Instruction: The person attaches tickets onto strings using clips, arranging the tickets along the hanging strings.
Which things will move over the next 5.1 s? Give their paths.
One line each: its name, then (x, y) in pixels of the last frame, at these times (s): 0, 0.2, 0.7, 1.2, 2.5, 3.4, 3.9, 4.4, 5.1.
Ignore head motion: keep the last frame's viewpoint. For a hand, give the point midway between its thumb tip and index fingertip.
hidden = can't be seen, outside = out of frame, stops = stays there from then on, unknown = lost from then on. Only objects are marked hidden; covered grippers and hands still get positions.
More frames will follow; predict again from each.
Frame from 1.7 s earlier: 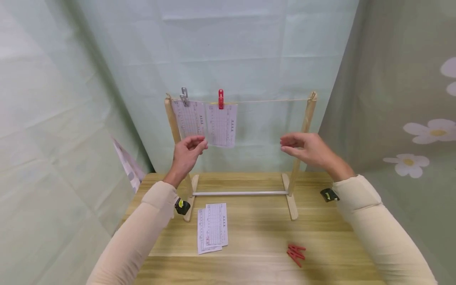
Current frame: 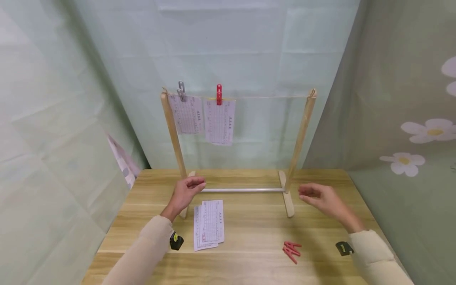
red plastic clothespin: (292, 246) (292, 246) (292, 246) (292, 246) (292, 245) (292, 244) (292, 243) (292, 241) (290, 237)
left hand: (197, 184) (196, 189) (192, 200) (191, 204) (193, 213) (193, 215) (195, 213) (195, 203) (195, 205)
right hand: (293, 195) (293, 199) (291, 213) (290, 225) (289, 245) (290, 244) (291, 244) (290, 244) (289, 240)

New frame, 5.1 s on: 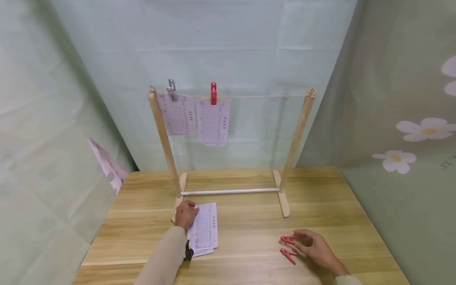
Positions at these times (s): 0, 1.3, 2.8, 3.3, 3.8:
white printed paper ticket: (205, 226) (212, 227) (225, 183) (231, 164) (238, 153)
red plastic clothespin: (289, 240) (292, 212) (291, 167) (289, 148) (286, 127)
left hand: (188, 209) (197, 204) (207, 164) (211, 146) (218, 132)
right hand: (286, 241) (290, 208) (289, 162) (286, 140) (283, 117)

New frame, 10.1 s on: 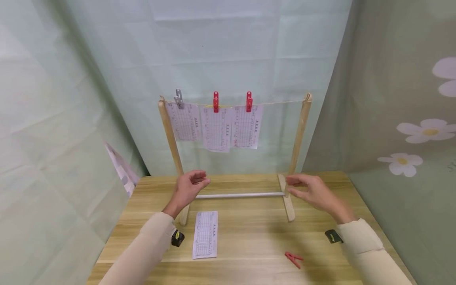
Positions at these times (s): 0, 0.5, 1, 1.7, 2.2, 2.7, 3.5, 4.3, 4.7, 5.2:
white printed paper ticket: (205, 234) (205, 234) (205, 234) (205, 234) (206, 233) (205, 234) (209, 232) (217, 213) (220, 204) (223, 197)
red plastic clothespin: (293, 258) (293, 258) (293, 258) (293, 258) (293, 258) (292, 257) (293, 254) (296, 241) (298, 232) (301, 217)
left hand: (200, 177) (198, 199) (198, 213) (193, 222) (192, 220) (192, 221) (194, 214) (202, 199) (206, 191) (208, 183)
right hand: (280, 186) (287, 206) (293, 228) (292, 248) (291, 259) (288, 262) (288, 256) (293, 241) (295, 232) (299, 215)

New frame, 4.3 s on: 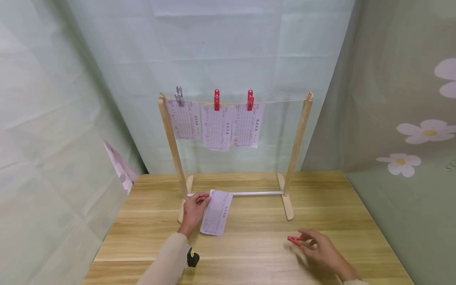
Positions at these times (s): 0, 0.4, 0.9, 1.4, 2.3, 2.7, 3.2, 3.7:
white printed paper ticket: (217, 212) (219, 203) (223, 196) (225, 185) (236, 165) (241, 156) (251, 147) (263, 138)
red plastic clothespin: (296, 241) (297, 231) (301, 216) (305, 193) (307, 153) (307, 137) (308, 117) (309, 105)
left hand: (202, 197) (205, 189) (208, 182) (208, 171) (216, 149) (221, 139) (231, 130) (242, 121)
right hand: (291, 240) (294, 231) (298, 214) (304, 192) (306, 150) (307, 134) (309, 114) (311, 99)

